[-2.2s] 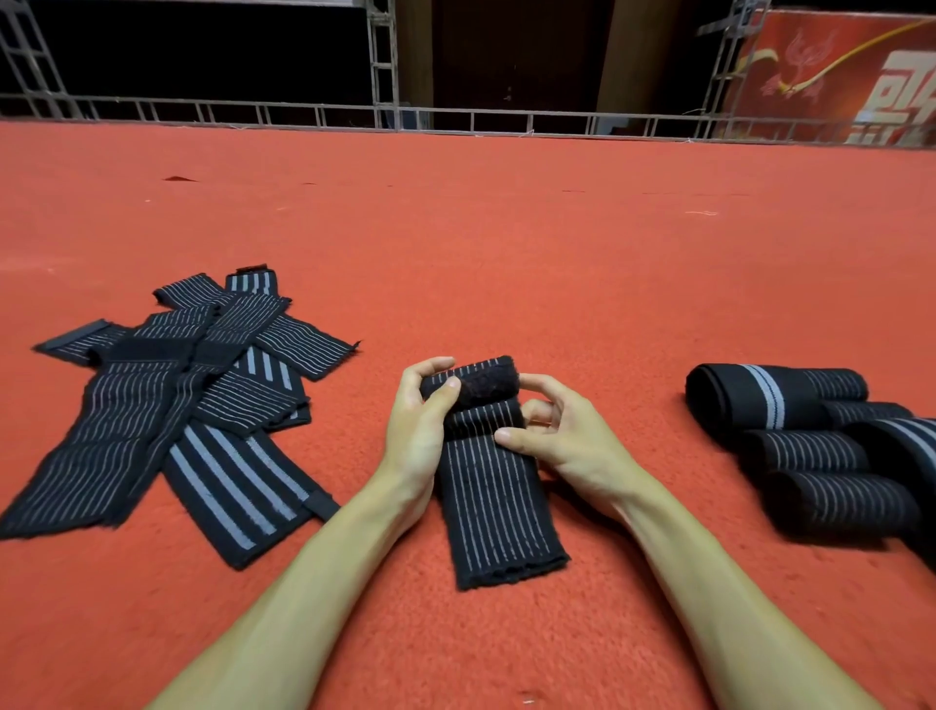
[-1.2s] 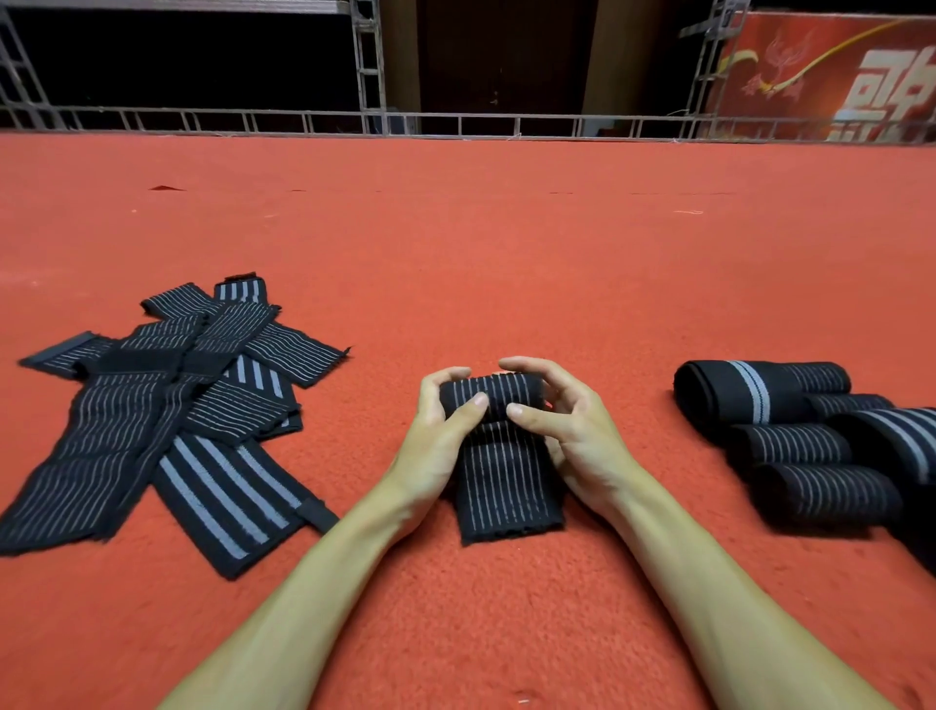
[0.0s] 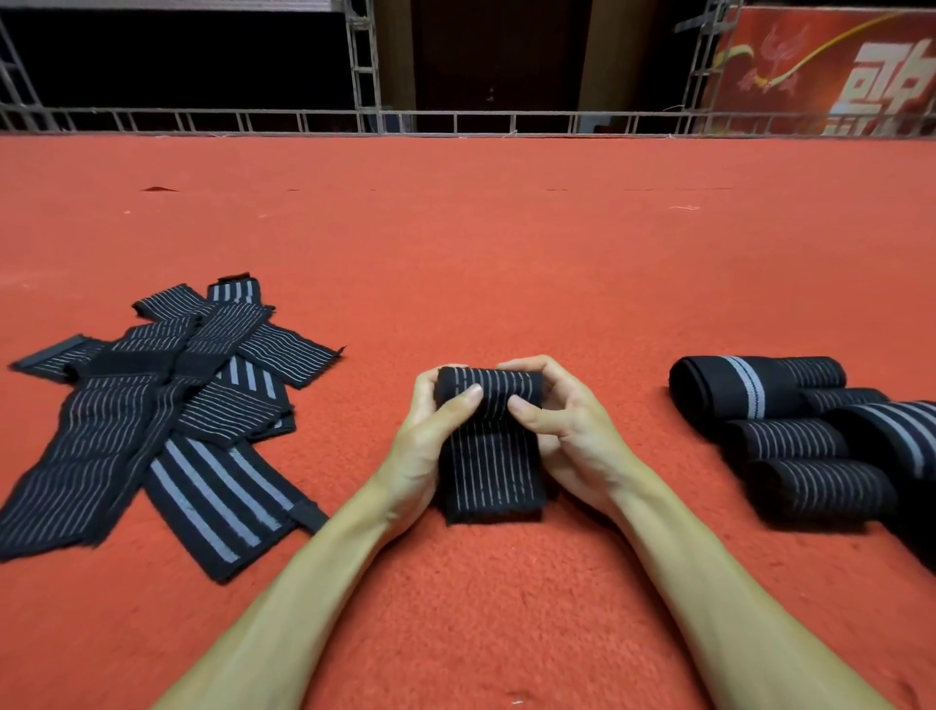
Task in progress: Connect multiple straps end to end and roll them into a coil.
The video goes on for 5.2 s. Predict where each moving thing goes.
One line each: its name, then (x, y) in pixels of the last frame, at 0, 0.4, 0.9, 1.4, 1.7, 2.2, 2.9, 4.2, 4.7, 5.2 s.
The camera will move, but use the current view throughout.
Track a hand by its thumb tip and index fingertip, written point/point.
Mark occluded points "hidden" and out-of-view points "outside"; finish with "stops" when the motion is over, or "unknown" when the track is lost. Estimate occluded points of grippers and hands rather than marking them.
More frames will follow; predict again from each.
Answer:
black strap with thin white stripes: (491, 429) (494, 411) (491, 398) (531, 422) (699, 468) (855, 538) stops
black strap with wide grey stripes: (221, 502) (221, 502) (221, 502) (221, 502) (221, 502) (221, 502) (221, 502) (376, 482) (537, 526) (544, 517)
black strap with thin white stripes: (224, 413) (224, 413) (224, 413) (224, 413) (224, 413) (224, 413) (224, 413) (301, 419) (430, 457) (398, 473)
left hand: (479, 393)/(476, 373) (493, 419)/(476, 369) (464, 382)/(469, 371) (515, 430)/(503, 398) (664, 490)/(654, 446) (845, 566)/(800, 506) (508, 487)/(524, 464) (270, 493)/(289, 449) (384, 481)/(394, 447) (305, 448)/(370, 427)
right hand: (503, 412)/(496, 379) (511, 375)/(497, 369) (503, 414)/(511, 368) (549, 415)/(551, 400) (736, 468)/(725, 445) (891, 550)/(880, 497) (606, 473)/(597, 416) (432, 438)/(411, 437) (570, 484)/(582, 483) (544, 448)/(547, 458)

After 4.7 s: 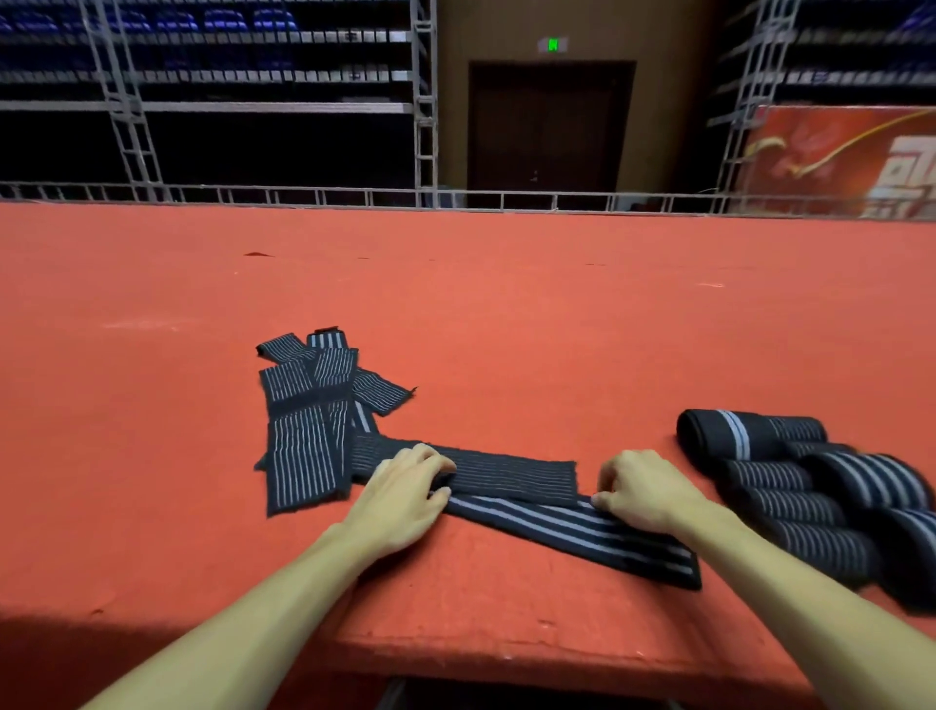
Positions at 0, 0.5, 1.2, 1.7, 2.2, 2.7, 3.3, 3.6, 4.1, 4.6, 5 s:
black strap with wide grey stripes: (563, 527) (569, 523) (454, 492) (471, 485) (563, 432) (643, 456) (588, 519) (582, 537) (586, 530) stops
black strap with wide grey stripes: (360, 414) (360, 414) (360, 414) (360, 414) (360, 414) (360, 414) (360, 414) (360, 414) (360, 414) (344, 421) (377, 422)
black strap with thin white stripes: (483, 471) (459, 480) (306, 419) stops
left hand: (450, 482)/(457, 460) (398, 453)/(443, 442) (289, 481)/(308, 440) (286, 475)/(301, 442) (521, 458)/(532, 437) (642, 401)/(649, 393) (555, 467)/(542, 459) (549, 472)/(546, 452) (396, 468)/(409, 477) (308, 453)/(322, 436) (314, 447)/(320, 425)
right hand: (589, 498)/(599, 499) (570, 470)/(573, 480) (351, 480)/(367, 444) (435, 429)/(428, 430) (562, 314)/(555, 338) (649, 254)/(643, 241) (581, 394)/(576, 360) (572, 434)/(570, 418) (478, 437)/(475, 425) (343, 429)/(378, 430) (412, 440)/(426, 426)

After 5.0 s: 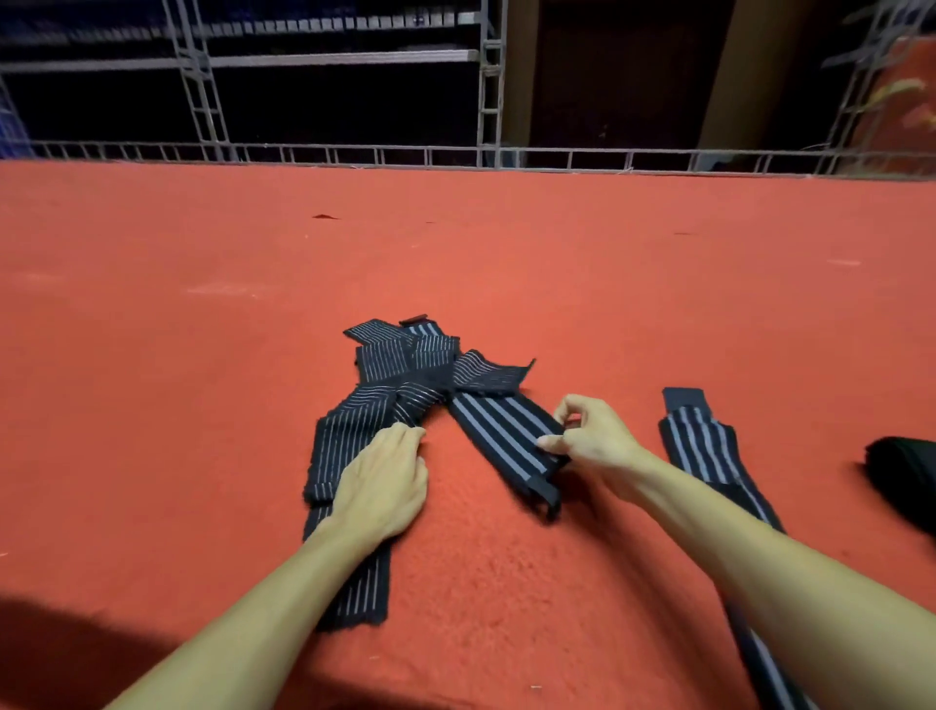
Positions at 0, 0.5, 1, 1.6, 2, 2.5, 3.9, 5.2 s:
black strap with wide grey stripes: (724, 490) (724, 490) (724, 490) (724, 490) (724, 490) (724, 490) (724, 490) (814, 570)
black strap with wide grey stripes: (502, 429) (646, 484) (631, 525) (590, 566) (619, 566) (670, 499) (625, 562) (592, 420)
left hand: (424, 449)/(426, 422) (555, 468)/(547, 464) (572, 512)/(560, 469) (461, 455)/(478, 447) (472, 453)/(477, 452) (639, 443)/(647, 471) (623, 491)/(617, 459) (820, 508)/(800, 473)
right hand: (534, 449)/(554, 435) (743, 525)/(728, 510) (677, 486)/(727, 519) (494, 445)/(532, 434) (567, 418)/(572, 416) (667, 373)/(653, 360) (627, 405)/(634, 405) (840, 335)/(842, 326)

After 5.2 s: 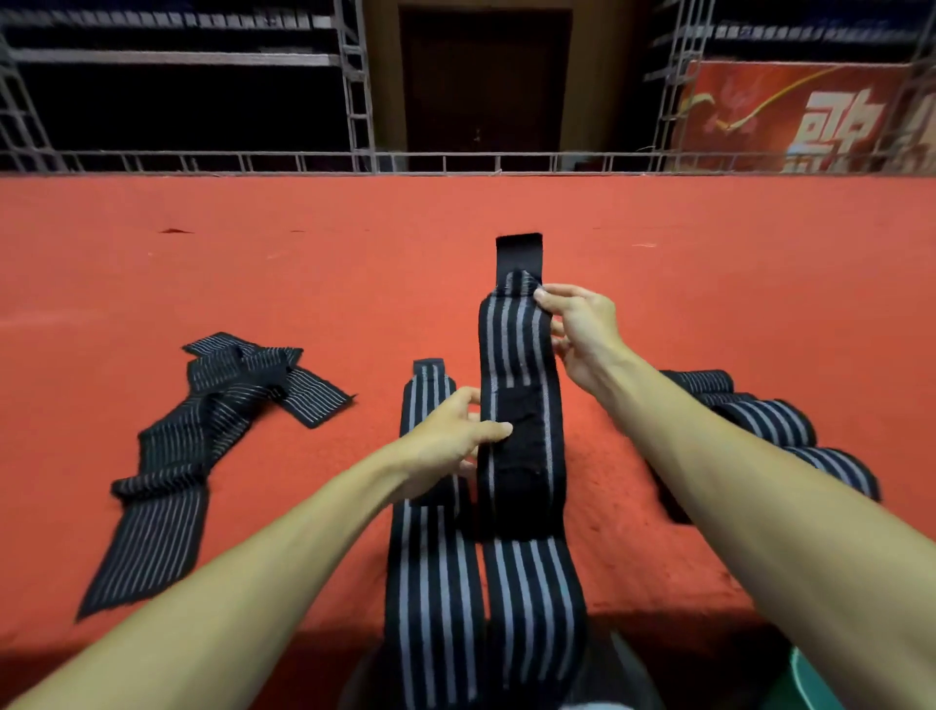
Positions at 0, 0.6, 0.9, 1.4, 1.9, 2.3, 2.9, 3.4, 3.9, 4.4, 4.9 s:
black strap with wide grey stripes: (521, 468) (440, 508) (438, 490) (438, 466) (437, 469) (425, 450) (450, 505) (465, 498) (464, 501) (463, 485) (466, 482)
black strap with wide grey stripes: (433, 534) (433, 534) (433, 534) (428, 408) (425, 320) (405, 254) (430, 534) (461, 484) (462, 483) (459, 469) (462, 469)
left hand: (514, 423)/(507, 402) (433, 457)/(433, 452) (404, 385)/(404, 384) (409, 372)/(411, 371) (420, 364)/(416, 363) (416, 320)/(427, 330) (428, 289)/(462, 314) (448, 367)/(453, 359) (448, 393)/(456, 370) (460, 416)/(455, 380) (455, 409)/(453, 392)
right hand: (532, 300)/(533, 293) (466, 357)/(468, 350) (455, 384)/(454, 377) (439, 373)/(441, 373) (451, 365)/(447, 364) (456, 325)/(448, 310) (461, 274)/(457, 288) (473, 369)/(468, 356) (471, 397)/(463, 375) (475, 385)/(464, 385) (457, 396)/(462, 388)

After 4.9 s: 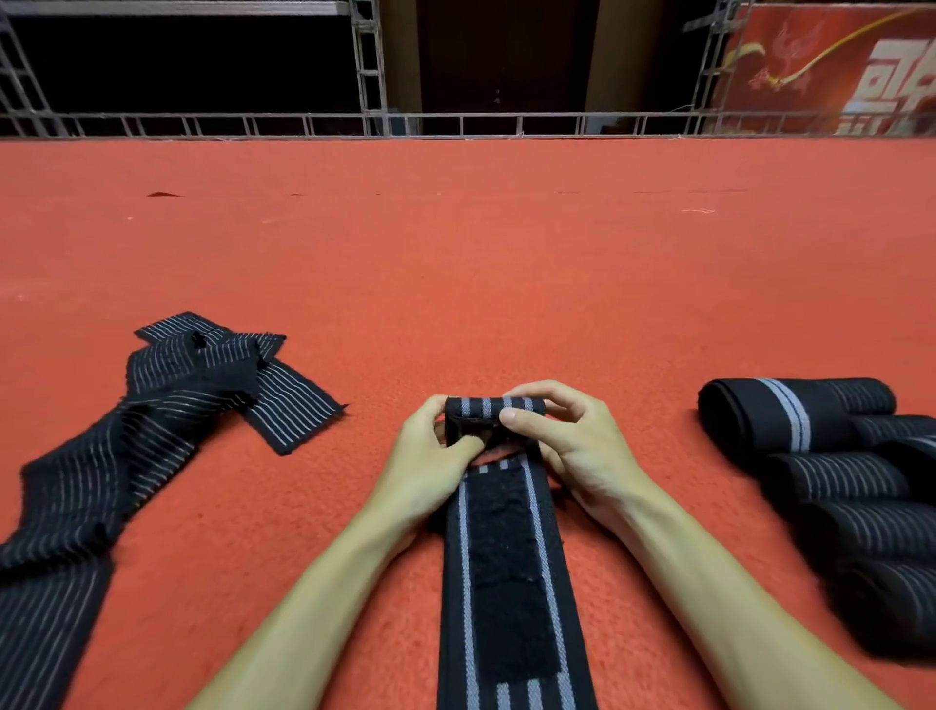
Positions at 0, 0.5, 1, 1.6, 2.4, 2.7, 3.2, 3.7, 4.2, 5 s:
black strap with wide grey stripes: (509, 556) (507, 532) (504, 529) (509, 502) (507, 486) (501, 480) (508, 478) (510, 463) (505, 434) (500, 418)
black strap with wide grey stripes: (509, 556) (507, 532) (504, 528) (509, 502) (507, 486) (502, 480) (508, 478) (510, 463) (505, 433) (499, 417)
left hand: (489, 434)/(485, 408) (502, 430)/(477, 391) (477, 449)/(481, 407) (497, 426)/(479, 392) (492, 393)/(477, 384) (490, 409)/(470, 387) (496, 451)/(493, 384) (493, 397)/(480, 382) (500, 442)/(474, 361) (485, 398)/(489, 395)
right hand: (494, 420)/(501, 405) (503, 449)/(506, 411) (507, 395)/(488, 412) (512, 437)/(512, 381) (502, 419)/(506, 378) (499, 447)/(498, 383) (514, 377)/(500, 405) (508, 424)/(510, 375) (531, 371)/(510, 381) (509, 438)/(517, 371)

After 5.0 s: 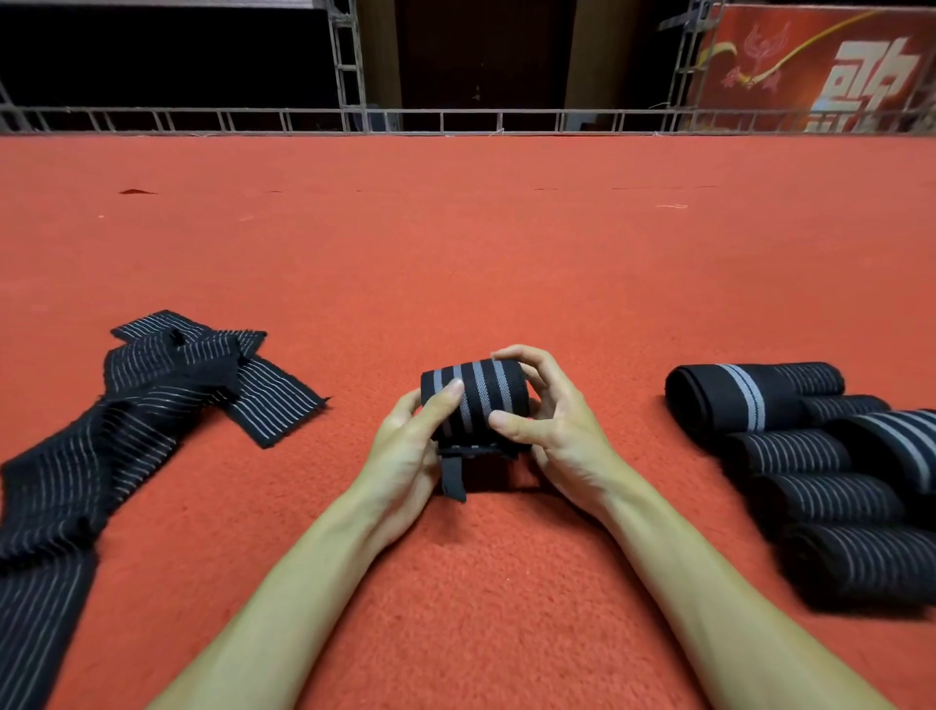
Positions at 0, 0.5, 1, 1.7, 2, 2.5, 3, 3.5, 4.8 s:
black strap with wide grey stripes: (474, 404) (487, 416) (694, 483) (728, 540) stops
black strap with wide grey stripes: (474, 404) (487, 416) (694, 483) (728, 540) stops
black strap with thin white stripes: (50, 534) (50, 534) (50, 534) (50, 534) (50, 534) (82, 543) (61, 544) (403, 493) (431, 519)
left hand: (460, 386)/(466, 385) (490, 428)/(461, 383) (675, 502)/(655, 456) (600, 517)/(577, 453) (235, 503)/(265, 481) (46, 484)/(39, 459) (59, 550)/(52, 531) (393, 531)/(392, 485) (253, 479)/(288, 442)
right hand: (483, 424)/(491, 361) (498, 410)/(502, 380) (708, 460)/(695, 416) (658, 477)/(636, 441) (413, 471)/(399, 450) (183, 516)/(195, 519) (103, 523)/(118, 539) (431, 461)/(428, 464) (360, 443)/(380, 443)

